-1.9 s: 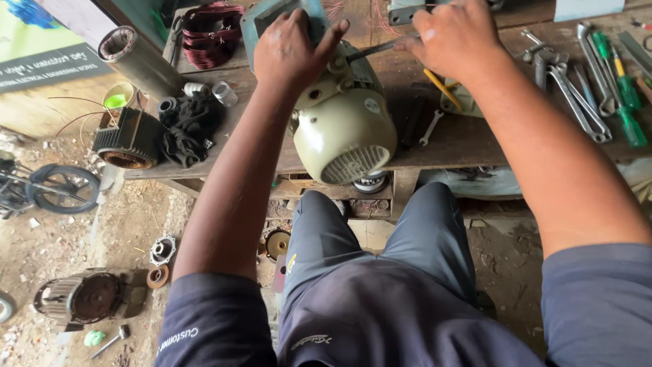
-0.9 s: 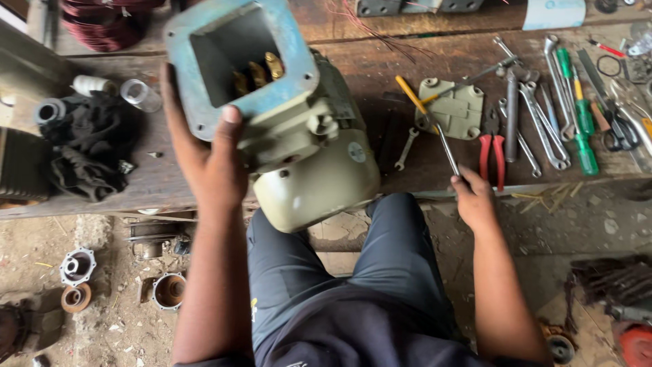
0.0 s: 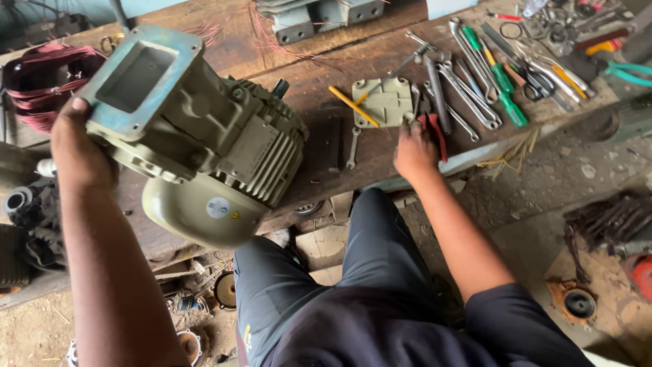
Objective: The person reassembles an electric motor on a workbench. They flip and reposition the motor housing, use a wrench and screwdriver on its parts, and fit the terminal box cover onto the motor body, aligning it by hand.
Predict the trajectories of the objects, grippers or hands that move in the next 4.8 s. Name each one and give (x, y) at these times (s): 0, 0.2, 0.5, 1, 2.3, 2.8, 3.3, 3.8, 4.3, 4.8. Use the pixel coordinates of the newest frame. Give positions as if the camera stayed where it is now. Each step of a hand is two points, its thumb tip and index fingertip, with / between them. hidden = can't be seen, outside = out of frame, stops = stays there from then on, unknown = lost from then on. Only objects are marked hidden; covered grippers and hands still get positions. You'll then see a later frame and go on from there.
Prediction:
pale green electric motor: (199, 143) (201, 142) (208, 147) (208, 147) (207, 147) (215, 146) (236, 147) (233, 144) (237, 144) (230, 141)
left hand: (76, 103)/(100, 81) (69, 100)/(91, 82) (62, 99)/(58, 87) (140, 118)/(91, 102) (236, 228)/(173, 221) (236, 212)/(177, 207) (237, 192)/(182, 177) (230, 187)/(181, 170) (191, 150)/(176, 121) (183, 160)/(169, 154)
right hand: (399, 147)/(405, 120) (388, 172)/(401, 133) (413, 212)/(414, 193) (424, 279)/(425, 268) (195, 115)/(209, 66) (202, 111)/(226, 68) (259, 137)/(289, 87) (254, 131)/(285, 85) (235, 146)/(233, 98) (244, 127)/(256, 82)

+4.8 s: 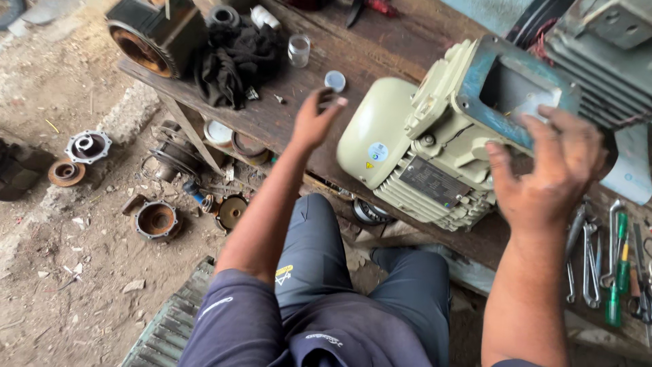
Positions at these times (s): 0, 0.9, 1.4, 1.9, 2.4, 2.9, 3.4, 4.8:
pale green electric motor: (448, 138) (415, 123) (374, 107) (425, 131) (436, 144) stops
square terminal box cover: (528, 209) (528, 209) (504, 201) (501, 204) (498, 214) (490, 219) (481, 225) (475, 231)
yellow T-handle socket wrench: (511, 192) (511, 192) (511, 192) (511, 192) (508, 202) (551, 203) (598, 219) (598, 219)
left hand: (345, 102)/(333, 86) (357, 85)/(334, 31) (303, 74)/(271, 35) (374, 100)/(363, 61) (398, 115)/(394, 78) (395, 129)/(385, 76) (373, 247)/(380, 206) (427, 225)/(420, 240)
right hand: (481, 142)/(522, 122) outside (480, 234)/(505, 225) (477, 229)/(490, 223) (462, 237)/(477, 230) (479, 224)/(518, 215) (455, 249)/(471, 245) (472, 253)/(477, 262)

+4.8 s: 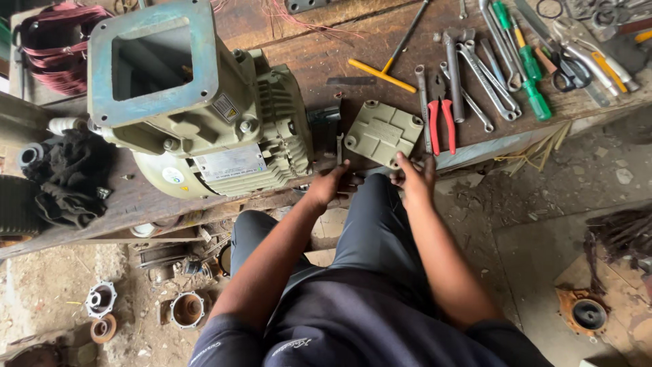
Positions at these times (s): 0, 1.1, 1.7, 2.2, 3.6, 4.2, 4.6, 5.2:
square terminal box cover: (383, 134) (357, 230) (220, 201) (154, 16) (163, 45) (161, 56) (169, 55) (147, 60)
left hand: (348, 160)/(359, 173) (335, 212)/(348, 197) (265, 206)/(264, 166) (120, 3)/(145, 28) (155, 41)/(145, 51) (157, 62)/(155, 59) (178, 53)/(154, 46) (131, 55)/(121, 33)
right hand: (400, 152)/(413, 153) (375, 165)/(356, 160) (282, 224)/(282, 139) (211, 46)/outside (233, 87)/(212, 10) (237, 93)/(218, 9) (260, 88)/(244, 9) (281, 78)/outside

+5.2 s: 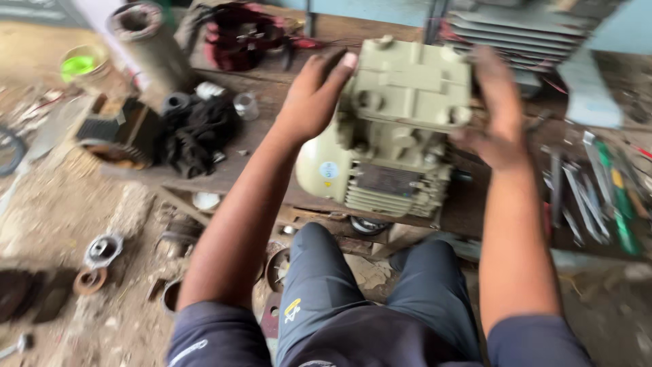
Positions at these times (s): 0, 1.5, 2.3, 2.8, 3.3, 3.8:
small silver bolt with washer: (218, 156) (219, 165) (366, 244) (395, 236) (481, 128) (468, 101)
left hand: (347, 67)/(334, 48) (228, 170)/(224, 162) (372, 252)/(375, 241) (400, 244)/(399, 235) (379, 142)/(391, 57) (385, 131)/(396, 55)
right hand: (462, 132)/(484, 67) (360, 275)/(364, 260) (380, 259)/(380, 241) (410, 248)/(419, 235) (479, 135)/(496, 127) (473, 107)/(488, 102)

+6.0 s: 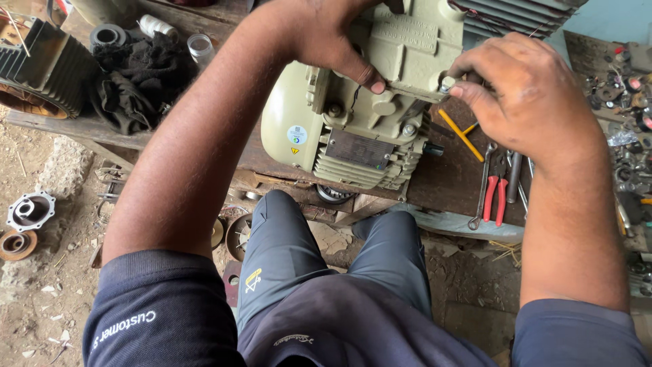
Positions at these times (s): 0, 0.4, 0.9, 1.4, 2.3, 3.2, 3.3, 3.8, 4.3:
small silver bolt with washer: (447, 87) (447, 86) (452, 74) (451, 79) (455, 92) (428, 80) (427, 79) (423, 76) (423, 75)
small silver bolt: (198, 107) (198, 107) (198, 107) (198, 107) (188, 99) (340, 51) (342, 54) (339, 53) (337, 51)
right hand: (457, 90)/(464, 69) (442, 93)/(463, 73) (431, 91)/(455, 67) (435, 88)/(463, 75) (445, 98)/(458, 82) (418, 86)/(437, 75) (418, 85)/(435, 74) (426, 79)/(427, 68) (425, 78)/(429, 66)

